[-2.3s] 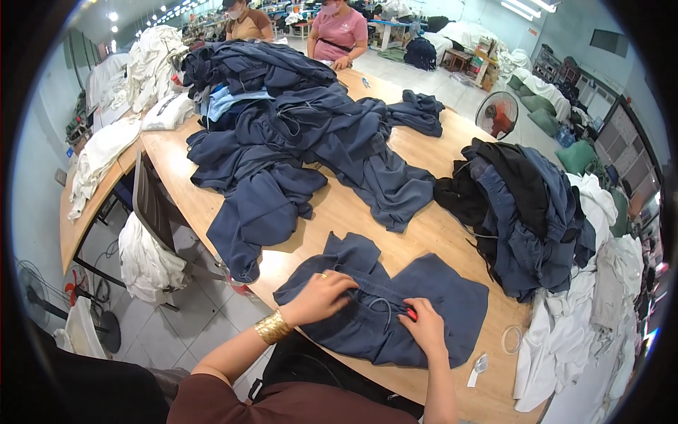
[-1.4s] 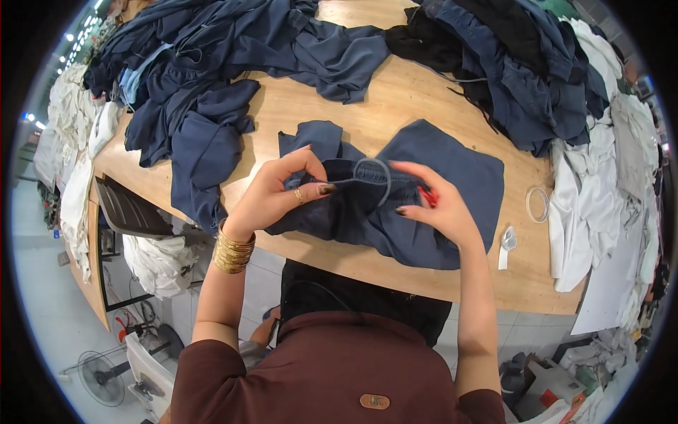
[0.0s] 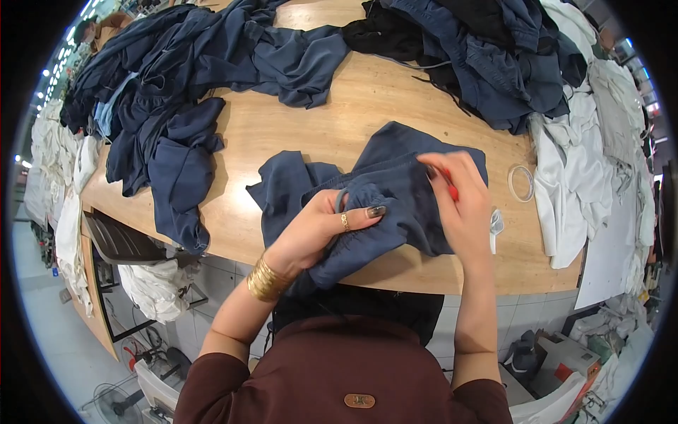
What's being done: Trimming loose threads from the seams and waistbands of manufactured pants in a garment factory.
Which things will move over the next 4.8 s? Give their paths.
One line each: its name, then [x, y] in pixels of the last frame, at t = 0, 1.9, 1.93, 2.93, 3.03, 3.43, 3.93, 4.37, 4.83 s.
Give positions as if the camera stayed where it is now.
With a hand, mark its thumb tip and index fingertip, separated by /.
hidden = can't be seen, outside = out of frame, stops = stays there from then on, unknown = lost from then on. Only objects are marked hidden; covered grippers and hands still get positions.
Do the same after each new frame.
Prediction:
navy blue drawstring pants: [371, 207] [375, 201] [376, 201] [364, 223] [357, 230] [336, 235] [321, 235] [331, 231] [333, 213]
red thread snips: [450, 188] [431, 243] [431, 242] [435, 231] [482, 203] [493, 200] [510, 194] [465, 152] [401, 256]
left hand: [376, 217]/[388, 214] [376, 225]/[390, 219] [376, 225]/[390, 219] [341, 271]/[349, 257] [302, 246]/[313, 232] [247, 224]/[247, 220] [243, 219]/[247, 224] [305, 249]/[311, 242] [333, 230]/[340, 232]
right hand: [435, 181]/[432, 166] [415, 238]/[432, 236] [415, 238]/[432, 236] [401, 256]/[417, 248] [442, 226]/[465, 225] [455, 211]/[479, 218] [472, 206]/[497, 213] [452, 150]/[450, 142] [362, 239]/[356, 225]

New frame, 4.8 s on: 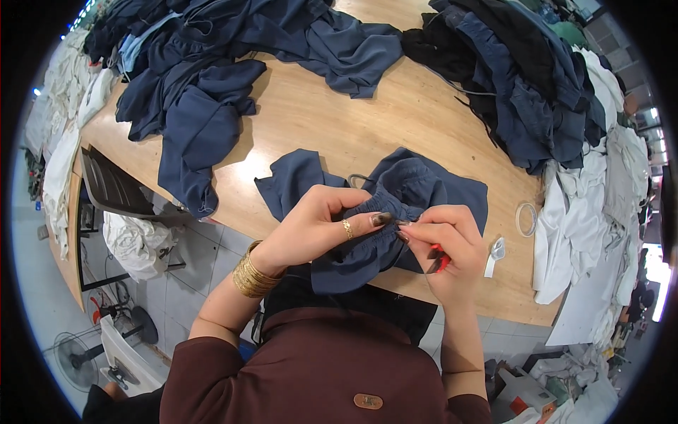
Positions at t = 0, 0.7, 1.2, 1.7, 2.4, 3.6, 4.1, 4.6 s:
navy blue drawstring pants: [381, 207] [387, 210] [387, 210] [386, 210] [382, 222] [388, 215] stops
red thread snips: [439, 259] [434, 251] [430, 253] [428, 253] [453, 260] [436, 263] [424, 259] [423, 259]
left hand: [380, 223]/[382, 226] [388, 238]/[387, 230] unknown
right hand: [401, 237]/[405, 222] [421, 252]/[439, 236] [418, 256]/[433, 237] [417, 256]/[433, 239] [413, 253]/[434, 218] [411, 265]/[435, 248] [408, 258]/[427, 246] [405, 258]/[426, 248]

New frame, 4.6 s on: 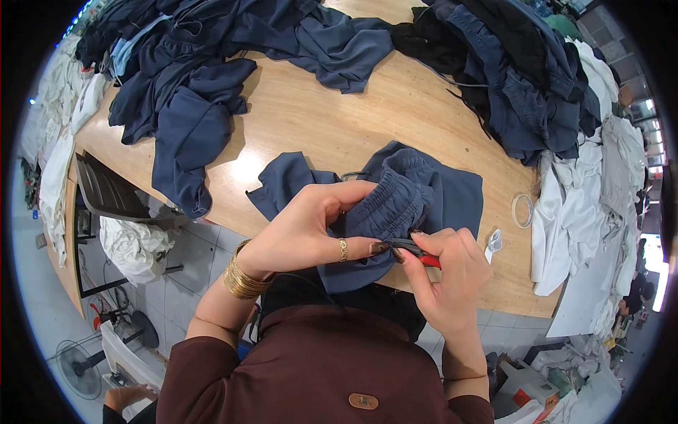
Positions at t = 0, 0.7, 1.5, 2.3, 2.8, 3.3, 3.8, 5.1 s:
navy blue drawstring pants: [381, 207] [382, 211] [382, 213] [378, 208] [378, 208] [379, 208] [364, 218] [356, 203]
red thread snips: [418, 252] [449, 236] [455, 239] [423, 250] [421, 246] [418, 245] [463, 201] [435, 222]
left hand: [377, 251]/[393, 201] [381, 253]/[396, 213] [379, 220]/[374, 230] [375, 215]/[371, 227] [377, 220]/[371, 231] [379, 222]/[372, 232] [316, 179]/[336, 163] [268, 173]/[342, 162]
right hand: [400, 251]/[421, 241] [415, 226]/[423, 219] [416, 232]/[430, 220] [396, 268]/[421, 231] [400, 255]/[420, 232] [398, 252]/[417, 229] [436, 202]/[438, 201] [397, 206]/[412, 224]

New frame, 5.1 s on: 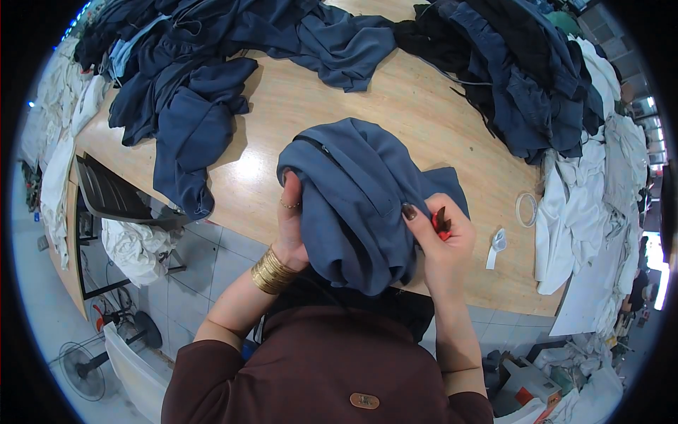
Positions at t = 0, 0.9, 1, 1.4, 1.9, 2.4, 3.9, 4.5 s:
navy blue drawstring pants: [360, 204] [331, 205] [328, 203] [361, 118] [355, 160] [348, 162] [310, 146] [305, 149]
red thread snips: [441, 224] [440, 207] [421, 219] [557, 205] [509, 214] [492, 164] [446, 224] [423, 223]
left hand: [271, 175]/[346, 162] [263, 177]/[264, 166] [259, 170]/[265, 163] [187, 116]/[194, 87] [258, 162]/[268, 151] [263, 190]/[254, 184] [369, 206]/[374, 206] [362, 208]/[373, 210]
right hand: [402, 208]/[418, 226] [421, 204]/[433, 200] [402, 223]/[413, 216] [538, 193]/[537, 173] [495, 205]/[492, 199] [480, 161]/[479, 159] [414, 210]/[419, 174] [387, 226]/[407, 199]

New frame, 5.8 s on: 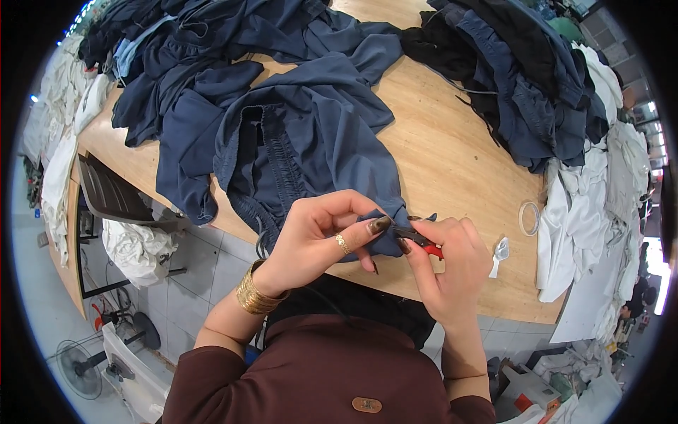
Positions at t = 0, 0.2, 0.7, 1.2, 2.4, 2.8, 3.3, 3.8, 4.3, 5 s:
navy blue drawstring pants: [312, 154] [313, 153] [313, 151] [314, 151] [320, 156] [322, 164] stops
red thread snips: [421, 242] [421, 241] [428, 240] [421, 242] [452, 233] [500, 242] [424, 246] [422, 245] [423, 246] [428, 247]
small white tag with clear wrapper: [499, 254] [499, 254] [499, 254] [499, 254] [490, 227] [513, 240] stops
left hand: [372, 226]/[382, 219] [372, 226]/[382, 220] [365, 230]/[376, 219] [358, 234]/[365, 231] [346, 215]/[350, 210] [364, 224]/[377, 225] [378, 242]/[391, 239] stops
right hand: [404, 243]/[418, 225] [404, 242]/[418, 224] [408, 240]/[422, 226] [406, 242]/[420, 225] [444, 231]/[448, 222] [487, 229]/[488, 219] [409, 249]/[418, 231] stops

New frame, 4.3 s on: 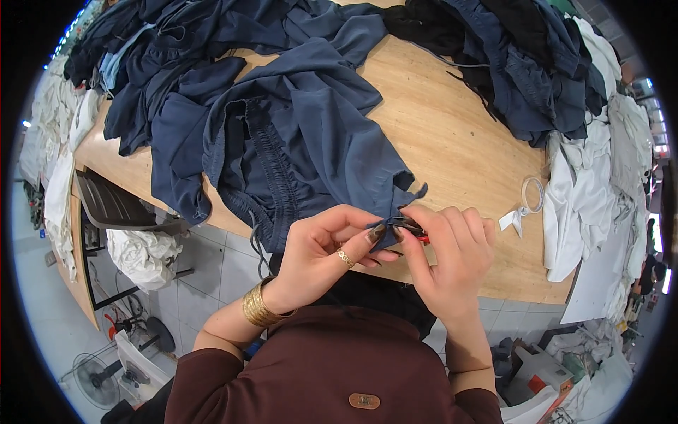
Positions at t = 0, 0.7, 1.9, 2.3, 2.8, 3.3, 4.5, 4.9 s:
red thread snips: [415, 230] [420, 230] [430, 242] [422, 248] [424, 266] [451, 251] [439, 264] [441, 267]
left hand: [370, 234]/[384, 225] [369, 231]/[382, 223] [367, 230]/[380, 222] [367, 234]/[382, 224] [369, 236]/[383, 228] [367, 234]/[378, 230] [377, 246]/[389, 232] [378, 246]/[390, 231]
right hand: [403, 231]/[412, 214] [402, 232]/[409, 212] [403, 240]/[419, 219] [399, 244]/[413, 223] [397, 239]/[405, 225] [415, 231]/[423, 216] [407, 238]/[414, 226] [407, 243]/[414, 227]

